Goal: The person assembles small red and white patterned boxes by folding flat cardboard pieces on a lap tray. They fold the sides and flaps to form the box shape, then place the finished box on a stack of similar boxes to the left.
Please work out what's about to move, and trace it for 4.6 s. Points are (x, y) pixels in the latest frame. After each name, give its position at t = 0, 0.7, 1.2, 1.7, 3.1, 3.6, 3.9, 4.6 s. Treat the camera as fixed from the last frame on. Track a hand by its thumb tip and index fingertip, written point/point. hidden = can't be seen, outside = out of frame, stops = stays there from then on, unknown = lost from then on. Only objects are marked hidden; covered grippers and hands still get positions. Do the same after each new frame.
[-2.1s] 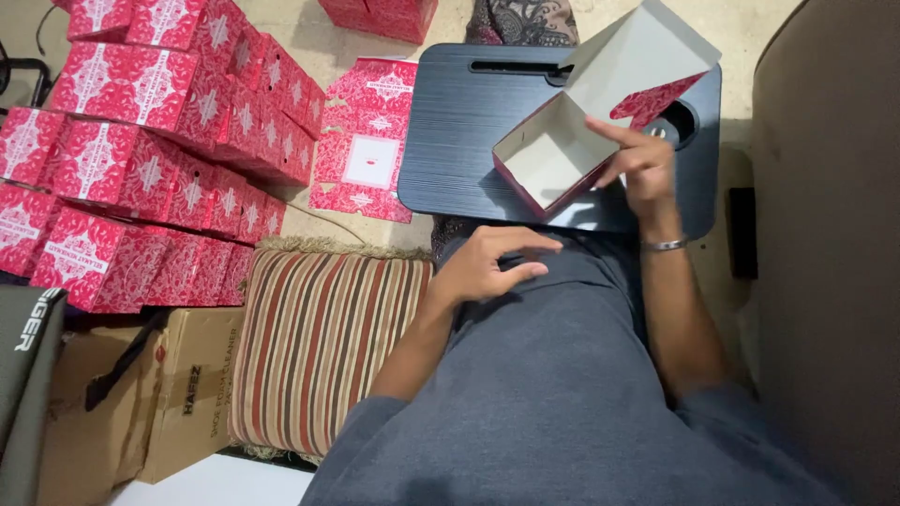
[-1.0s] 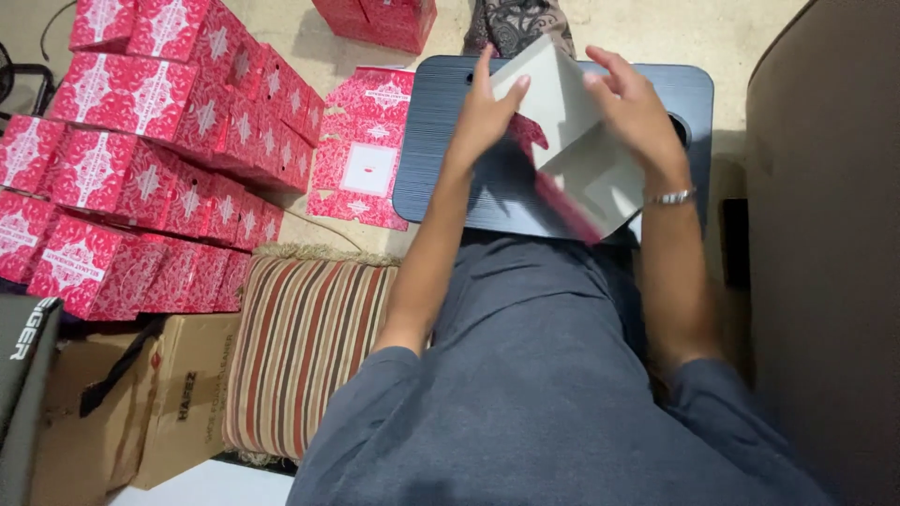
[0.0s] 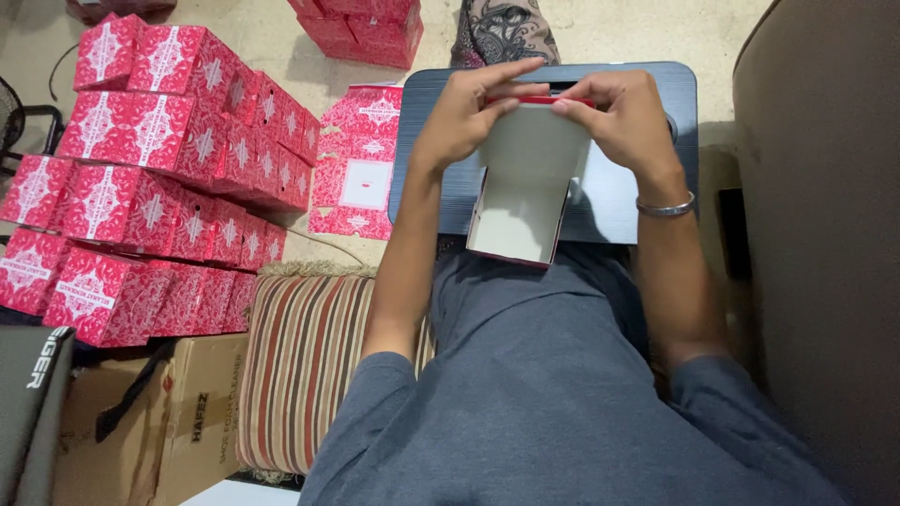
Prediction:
red and white patterned box: (526, 180) (526, 175) (522, 195) (519, 199) (519, 193) (516, 187) (505, 174) (494, 170)
left hand: (523, 103)/(542, 61) (482, 160)/(471, 106) (489, 196)/(479, 140) (484, 201)/(476, 149) (493, 234)/(485, 227) (494, 227)/(486, 225) (492, 224)/(485, 219) (507, 208)/(482, 147)
right hand: (553, 102)/(556, 105) (577, 157)/(596, 94) (560, 195)/(571, 147) (555, 202)/(564, 155) (548, 226)/(547, 216) (539, 230)/(536, 213) (539, 207)/(532, 190) (523, 201)/(540, 205)

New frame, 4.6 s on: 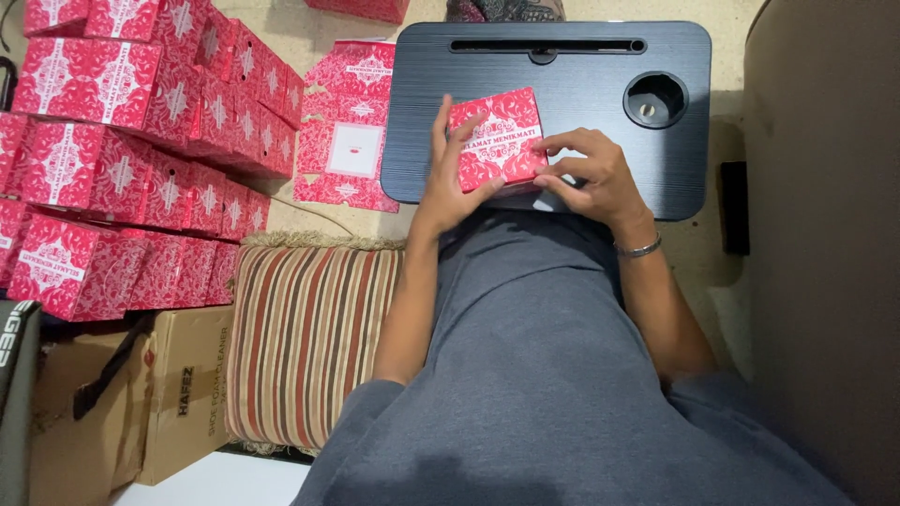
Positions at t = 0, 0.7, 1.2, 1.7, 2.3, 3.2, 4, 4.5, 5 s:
red and white patterned box: (498, 141) (481, 128) (417, 78) (376, 29) outside outside hidden hidden hidden
left hand: (510, 182)/(485, 115) (461, 174)/(430, 118) (452, 135)/(380, 71) (420, 50)/(344, 9) outside outside (367, 107)/(327, 98) (386, 134)/(364, 107) (389, 132)/(378, 109)
right hand: (528, 176)/(546, 180) (524, 156)/(530, 102) (449, 110)/(477, 40) (423, 65)/(441, 17) (447, 43)/(438, 41) (456, 30)/(441, 38) (450, 51)/(439, 55) (451, 65)/(439, 61) (451, 73)/(439, 64)

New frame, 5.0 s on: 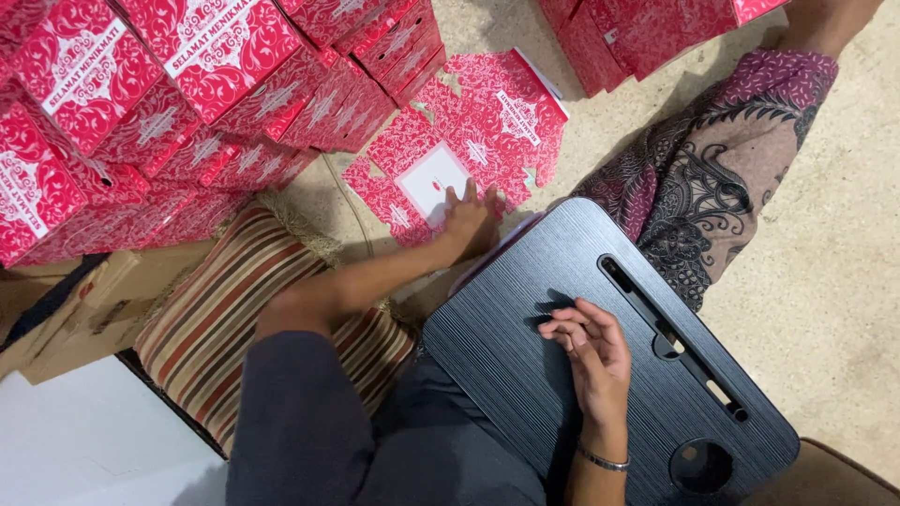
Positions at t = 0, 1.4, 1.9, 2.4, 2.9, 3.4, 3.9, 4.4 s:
flat red and white cardboard box blank: (458, 162) (523, 453) (576, 446) (563, 473) outside (576, 505) outside outside
left hand: (483, 222)/(492, 187) (393, 365)/(408, 259) (512, 354)/(526, 342) (498, 407)/(495, 384) (466, 476)/(500, 441) (636, 381)/(699, 339) (670, 394)/(679, 399) (583, 447)/(621, 451)
right hand: (577, 334)/(576, 305) (618, 425)/(676, 365) (672, 472)/(700, 445) (660, 482)/(676, 470) outside outside outside/(482, 481) outside/(488, 473)

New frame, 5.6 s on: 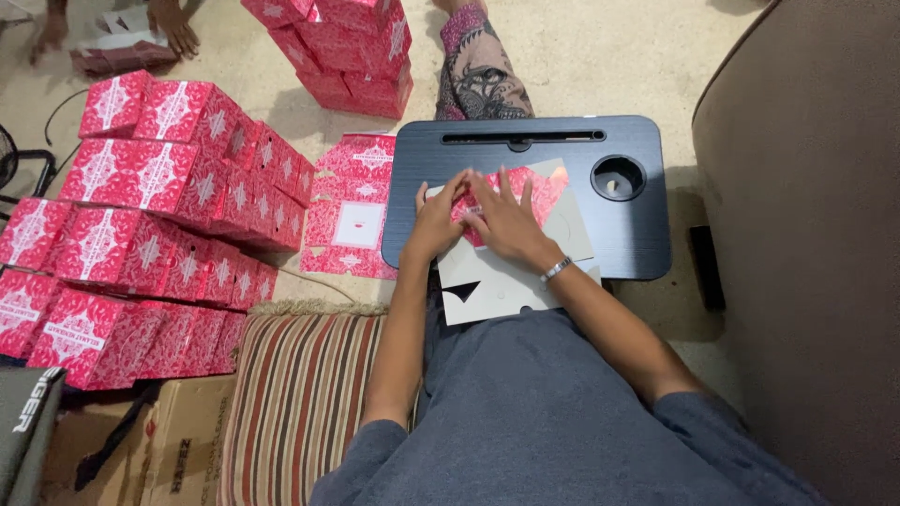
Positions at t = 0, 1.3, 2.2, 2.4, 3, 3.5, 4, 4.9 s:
left hand: (466, 222)/(468, 172) (486, 217)/(477, 177) (475, 200)/(489, 190) (483, 214)/(493, 208) (482, 288)/(505, 274) (483, 247)/(486, 211) (482, 223)/(477, 197) (477, 223)/(480, 197)
right hand: (463, 215)/(470, 174) (504, 188)/(527, 151) (521, 249)/(579, 168) (520, 243)/(592, 163) (558, 205)/(554, 156) (476, 223)/(472, 189) (490, 216)/(488, 176) (486, 225)/(476, 184)

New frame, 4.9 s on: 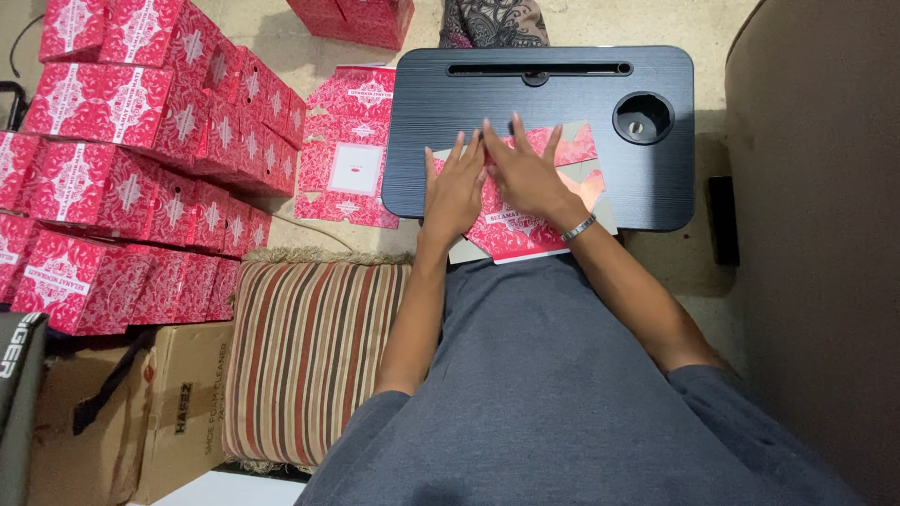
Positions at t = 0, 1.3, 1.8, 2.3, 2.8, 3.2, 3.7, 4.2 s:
flat red and white cardboard box blank: (517, 194) (522, 192) (523, 186) (515, 158) (514, 137) (512, 131) (510, 124) (502, 125)
left hand: (484, 172)/(487, 143) (439, 191)/(458, 149) (436, 134)/(439, 156) (441, 136)/(421, 129) (557, 258)/(545, 186) (516, 211)/(525, 201) (521, 180)/(525, 147) (496, 184)/(497, 139)
right hand: (493, 174)/(484, 128) (603, 167)/(601, 103) (594, 131)/(590, 125) (586, 138)/(586, 121) (612, 128)/(607, 111) (613, 124)/(607, 110) (596, 135)/(594, 118) (505, 189)/(503, 144)

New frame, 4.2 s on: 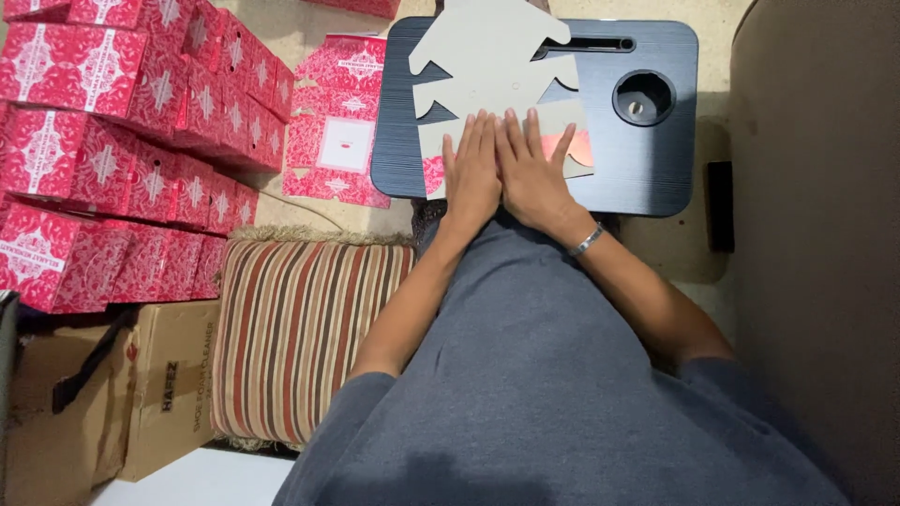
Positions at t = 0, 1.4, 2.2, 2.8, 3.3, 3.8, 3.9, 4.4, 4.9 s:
flat red and white cardboard box blank: (498, 101) (502, 98) (488, 89) (485, 89) (489, 91) (499, 98) (498, 94) (500, 96) (491, 125)
left hand: (490, 165)/(492, 116) (517, 180)/(510, 146) (522, 180)/(523, 170) (526, 165)/(529, 136) (527, 166)/(528, 135) (527, 209)/(526, 158) (528, 216)/(528, 164) (512, 183)/(530, 167) (526, 254)/(530, 232)
right hand: (499, 170)/(498, 122) (550, 174)/(552, 180) (547, 169)/(547, 162) (518, 189)/(532, 153) (529, 218)/(541, 178) (552, 192)/(592, 141) (547, 193)/(587, 141) (558, 179)/(589, 125) (521, 212)/(519, 180)

